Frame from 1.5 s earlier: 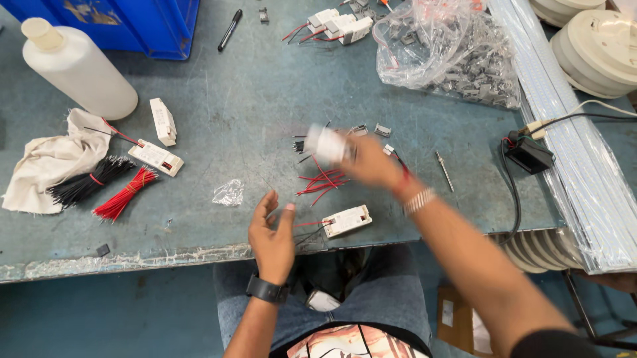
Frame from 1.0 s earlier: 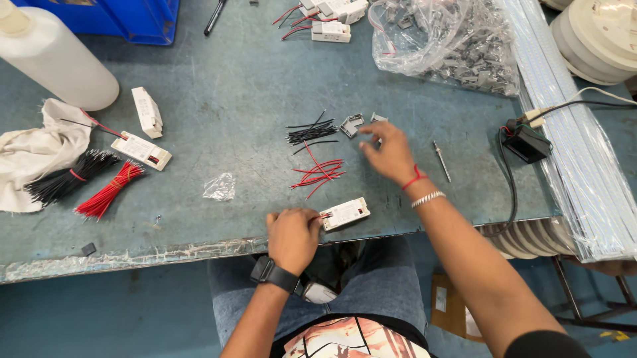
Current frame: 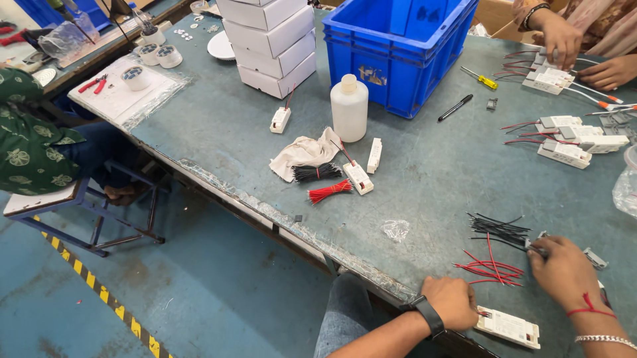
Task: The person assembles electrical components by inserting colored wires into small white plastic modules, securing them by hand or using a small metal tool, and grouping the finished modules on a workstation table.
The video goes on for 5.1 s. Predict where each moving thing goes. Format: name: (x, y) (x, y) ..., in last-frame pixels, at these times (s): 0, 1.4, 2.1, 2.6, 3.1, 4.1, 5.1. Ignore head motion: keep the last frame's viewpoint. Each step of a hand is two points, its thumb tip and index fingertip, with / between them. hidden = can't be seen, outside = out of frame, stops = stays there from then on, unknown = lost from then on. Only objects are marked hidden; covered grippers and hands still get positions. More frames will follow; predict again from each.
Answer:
white plastic module: (508, 326) (499, 325) (513, 331) (503, 327) (497, 328) (517, 320) (519, 343)
small gray plastic cap: (538, 247) (515, 319) (511, 322) (496, 321) (495, 327) hidden (553, 343)
left hand: (473, 315)/(469, 312) (477, 311)/(471, 309) (480, 314)/(481, 314) (474, 319)/(477, 319) (476, 321)/(475, 321) (550, 352)/(540, 298) outside/(543, 315)
right hand: (533, 253)/(534, 246) (515, 330)/(512, 308) (499, 336)/(500, 310) (491, 333)/(488, 305) (490, 335)/(484, 310) (517, 340)/(535, 312) outside/(547, 330)

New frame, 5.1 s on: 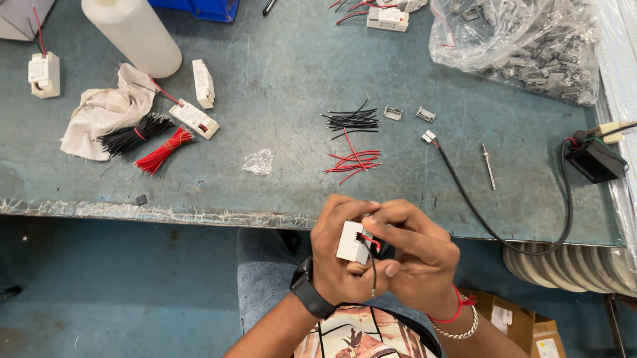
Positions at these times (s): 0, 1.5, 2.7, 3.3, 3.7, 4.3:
white plastic module: (354, 244) (372, 250) (371, 200) (392, 14) stops
white plastic module: (203, 84) (203, 84) (203, 84) (203, 84) (203, 84) (372, 192)
small gray plastic cap: (366, 242) (379, 253) hidden hidden hidden hidden
left hand: (390, 256)/(370, 204) (400, 260)/(374, 203) (349, 201)/(341, 175) (290, 155)/(272, 140) (228, 91)/(212, 90) (354, 196)/(362, 198)
right hand: (374, 266)/(370, 221) (384, 257)/(367, 234) (363, 213)/(361, 194) (373, 155)/(378, 136) (394, 182)/(396, 170) (373, 207)/(385, 169)

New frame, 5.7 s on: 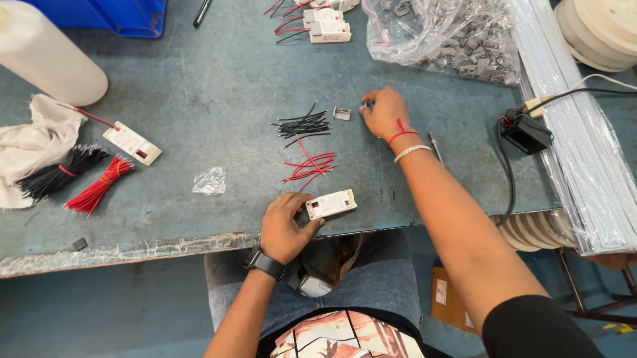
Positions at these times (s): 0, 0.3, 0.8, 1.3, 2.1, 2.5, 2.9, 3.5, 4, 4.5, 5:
white plastic module: (330, 204) (331, 204) (331, 208) (331, 208) (331, 208) (331, 208) (331, 208) (331, 208) (342, 209) (329, 209) (327, 211)
small gray plastic cap: (368, 103) (373, 154) (369, 184) stops
thin metal tool: (436, 149) (436, 149) (436, 149) (444, 148) (448, 153) (451, 158) (353, 190) (342, 189) (356, 206) (361, 196) (366, 185)
short red wire: hidden hidden hidden hidden hidden (291, 160) (286, 220) (283, 222) (280, 225) (281, 233) (283, 217)
left hand: (322, 222)/(313, 198) (322, 221)/(311, 196) (314, 168)/(317, 164) (321, 163)/(319, 164) (307, 127)/(306, 127) (298, 157)/(300, 151) (300, 214)/(299, 211) (295, 213)/(294, 212) (294, 217)/(292, 215) (297, 225)/(295, 225) (296, 210)/(294, 209)
right hand: (361, 106)/(364, 98) (361, 158)/(367, 148) (389, 162)/(395, 157) (437, 145)/(449, 138) (445, 153)/(448, 154) (448, 159)/(451, 144) (346, 198)/(360, 157) (341, 197)/(343, 163) (340, 230)/(351, 198) (336, 221)/(334, 197) (368, 175)/(359, 187)

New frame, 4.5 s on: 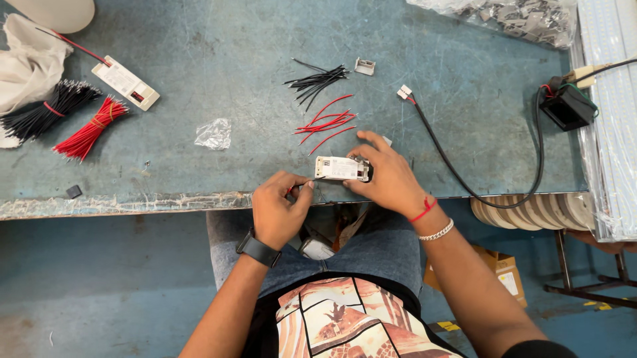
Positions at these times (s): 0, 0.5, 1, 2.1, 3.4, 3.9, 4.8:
white plastic module: (341, 169) (341, 171) (341, 171) (339, 173) (338, 175) (337, 175) (332, 179)
thin metal tool: (379, 158) (387, 146) (346, 150) (339, 154) (347, 149) (343, 151) (332, 154)
short black wire: (310, 182) (311, 166) (315, 165) (319, 167) hidden hidden hidden
short red wire: (292, 191) (293, 174) (300, 170) (313, 166) (319, 165) (320, 166) hidden
left hand: (309, 184)/(306, 183) (308, 168)/(306, 166) (313, 166)/(311, 164) (321, 169)/(319, 166) (312, 163)/(317, 162) (312, 165)/(318, 162) (331, 165)/(322, 143)
right hand: (349, 182)/(349, 156) (391, 135)/(379, 147) (344, 152)/(348, 141) (343, 161)/(340, 148) (341, 159)/(341, 139) (340, 160)/(338, 141) (334, 163)/(331, 151)

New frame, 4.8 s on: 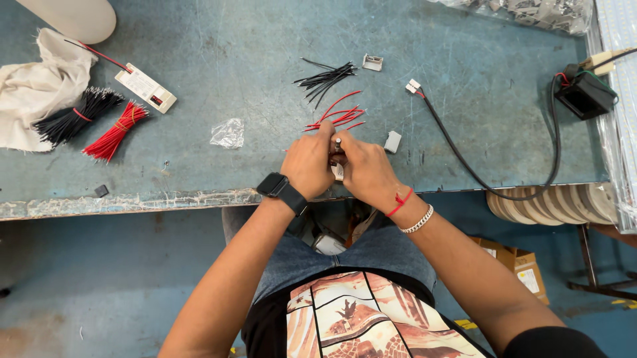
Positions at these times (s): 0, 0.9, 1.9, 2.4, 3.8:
white plastic module: (338, 172) (346, 166) (335, 178) (334, 179) (360, 222)
small gray plastic cap: (392, 142) (390, 138) (326, 179) (327, 178) (375, 220)
thin metal tool: (337, 147) (429, 123) stops
left hand: (337, 158)/(328, 137) (318, 169)/(317, 164) (314, 174)/(315, 168) (317, 170)/(315, 164) (411, 237)/(384, 184)
right hand: (340, 157)/(336, 144) (386, 147)/(382, 131) (330, 190)/(317, 168) (326, 192)/(315, 167) (374, 230)/(382, 196)

